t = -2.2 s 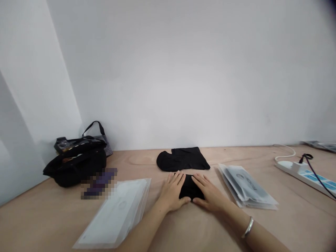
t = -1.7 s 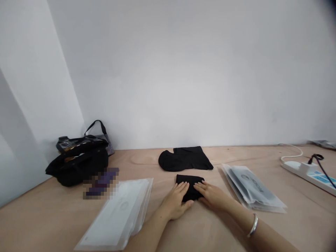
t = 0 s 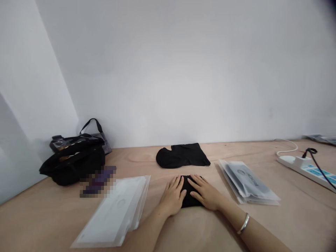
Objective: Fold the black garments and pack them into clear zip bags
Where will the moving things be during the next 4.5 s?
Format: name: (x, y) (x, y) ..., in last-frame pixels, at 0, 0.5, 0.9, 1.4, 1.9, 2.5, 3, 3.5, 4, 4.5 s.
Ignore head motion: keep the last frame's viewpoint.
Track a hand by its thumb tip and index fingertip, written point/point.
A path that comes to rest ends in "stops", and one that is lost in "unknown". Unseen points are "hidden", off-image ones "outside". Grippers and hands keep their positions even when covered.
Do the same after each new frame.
black balaclava: (190, 191) (196, 186) (196, 185) (198, 185) (198, 183) (197, 188) (196, 195) (194, 205) (193, 206) (191, 199)
clear zip bag with logo: (116, 209) (116, 209) (114, 211) (161, 197) (172, 194) (172, 194) (170, 192) (179, 182) (180, 183) (182, 183)
right hand: (191, 193)/(187, 180) (195, 186)/(199, 178) (194, 185)/(203, 183) (195, 205)/(190, 180) (193, 188)/(189, 178) (188, 192)/(183, 178) (186, 192)/(182, 183) (193, 188)/(196, 185) (206, 227)/(189, 190) (196, 213)/(190, 188)

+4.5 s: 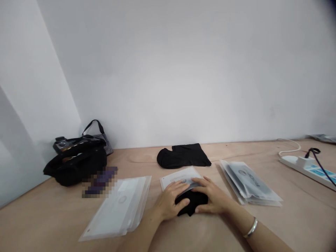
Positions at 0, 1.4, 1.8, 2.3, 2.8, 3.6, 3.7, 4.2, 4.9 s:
black balaclava: (191, 200) (187, 194) (188, 195) (187, 192) (186, 185) (186, 185) (186, 185) (186, 188) (186, 190)
left hand: (188, 201)/(191, 187) (183, 199)/(187, 188) (184, 206)/(186, 188) (182, 200)/(184, 186) (182, 197)/(187, 187) (160, 198)/(163, 204) (159, 197)/(161, 203) (160, 199)/(165, 199) (184, 203)/(182, 182)
right hand: (197, 214)/(190, 188) (194, 201)/(189, 186) (197, 208)/(192, 189) (199, 201)/(194, 191) (197, 192)/(200, 188) (167, 201)/(168, 202) (173, 200)/(174, 202) (211, 204)/(211, 202) (191, 210)/(184, 182)

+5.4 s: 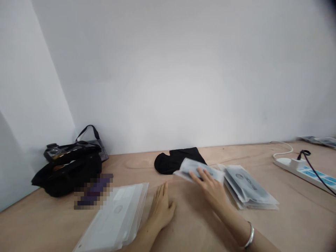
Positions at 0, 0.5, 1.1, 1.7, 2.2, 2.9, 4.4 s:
black balaclava: (201, 173) (244, 179) hidden hidden hidden hidden hidden
clear zip bag with logo: (200, 172) (245, 179) stops
black balaclava: (181, 160) (181, 160) (181, 160) (183, 197) (187, 208) (190, 215) (186, 207)
left hand: (173, 201)/(168, 183) (177, 201)/(172, 188) (178, 180)/(177, 171) (168, 228)/(177, 231) (183, 213)/(180, 195) (187, 196)/(178, 184) (161, 195)/(161, 196)
right hand: (205, 182)/(191, 173) (223, 177)/(221, 168) (190, 179)/(192, 171) (214, 219)/(210, 222) (196, 212)/(194, 190) (194, 191)/(197, 179) (213, 192)/(207, 192)

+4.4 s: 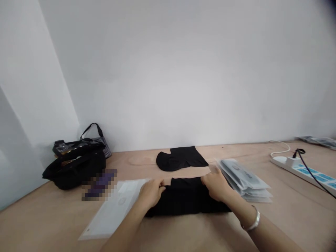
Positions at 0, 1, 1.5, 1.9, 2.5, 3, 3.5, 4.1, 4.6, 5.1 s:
black balaclava: (186, 197) (183, 190) (182, 190) (189, 187) (194, 186) (194, 187) (183, 187) (186, 188) (186, 188) (188, 185)
left hand: (163, 188)/(163, 189) (175, 188)/(174, 178) (157, 192)/(152, 186) (164, 179)/(163, 173) (192, 182)/(194, 177) (187, 189)/(184, 178) (169, 200)/(167, 188) (172, 190)/(171, 178) (188, 192)/(185, 179) (181, 193)/(182, 176)

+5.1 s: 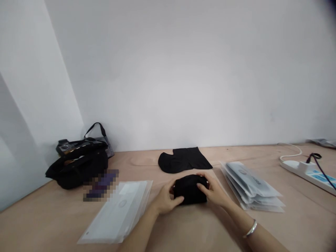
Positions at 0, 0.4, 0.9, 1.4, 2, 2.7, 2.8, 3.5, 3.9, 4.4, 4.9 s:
black balaclava: (191, 190) (190, 196) (189, 198) (196, 195) (205, 191) (202, 197) (202, 196) (190, 210) (187, 211) (188, 208) (188, 204)
clear zip bag with logo: (117, 211) (117, 211) (117, 211) (118, 210) (171, 198) (173, 198) (173, 198) (177, 186) (181, 187) (181, 191) (183, 191)
left hand: (183, 198)/(184, 180) (180, 189)/(181, 177) (183, 194)/(183, 183) (136, 198)/(134, 200) (183, 188)/(185, 193) (185, 190)/(187, 193) (185, 188)/(187, 191) (184, 193)/(187, 195) (183, 197)/(188, 190) (186, 223)/(190, 196) (184, 216)/(187, 197)
right hand: (199, 185)/(195, 176) (196, 189)/(194, 182) (192, 200)/(188, 187) (194, 199)/(198, 190) (198, 193)/(194, 183) (193, 201)/(188, 183) (191, 202)/(187, 185) (195, 197)/(195, 189) (196, 227)/(186, 188) (198, 226)/(187, 189) (198, 216)/(188, 191)

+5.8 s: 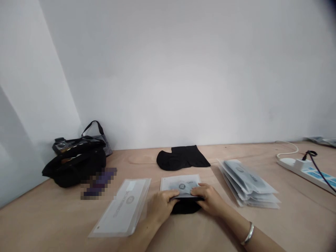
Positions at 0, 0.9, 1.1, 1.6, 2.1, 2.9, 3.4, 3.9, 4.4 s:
black balaclava: (185, 200) (184, 190) (184, 190) (183, 189) (185, 191) (196, 173) hidden hidden hidden
clear zip bag with logo: (182, 189) (183, 189) (184, 189) (183, 189) (185, 191) (196, 173) (220, 174) (246, 175) (246, 175)
black balaclava: (183, 158) (183, 158) (183, 158) (183, 158) (183, 158) (183, 158) (183, 158) (183, 158) (184, 182)
left hand: (177, 199)/(182, 192) (175, 205)/(179, 187) (161, 205)/(170, 196) (160, 201)/(161, 209) (177, 202)/(181, 187) (165, 182)/(169, 176) (177, 190)/(176, 184) (179, 176)/(176, 170) (169, 216)/(171, 210)
right hand: (196, 201)/(188, 197) (192, 200)/(192, 190) (176, 208)/(177, 198) (187, 201)/(189, 206) (198, 216)/(188, 190) (204, 182)/(189, 173) unknown

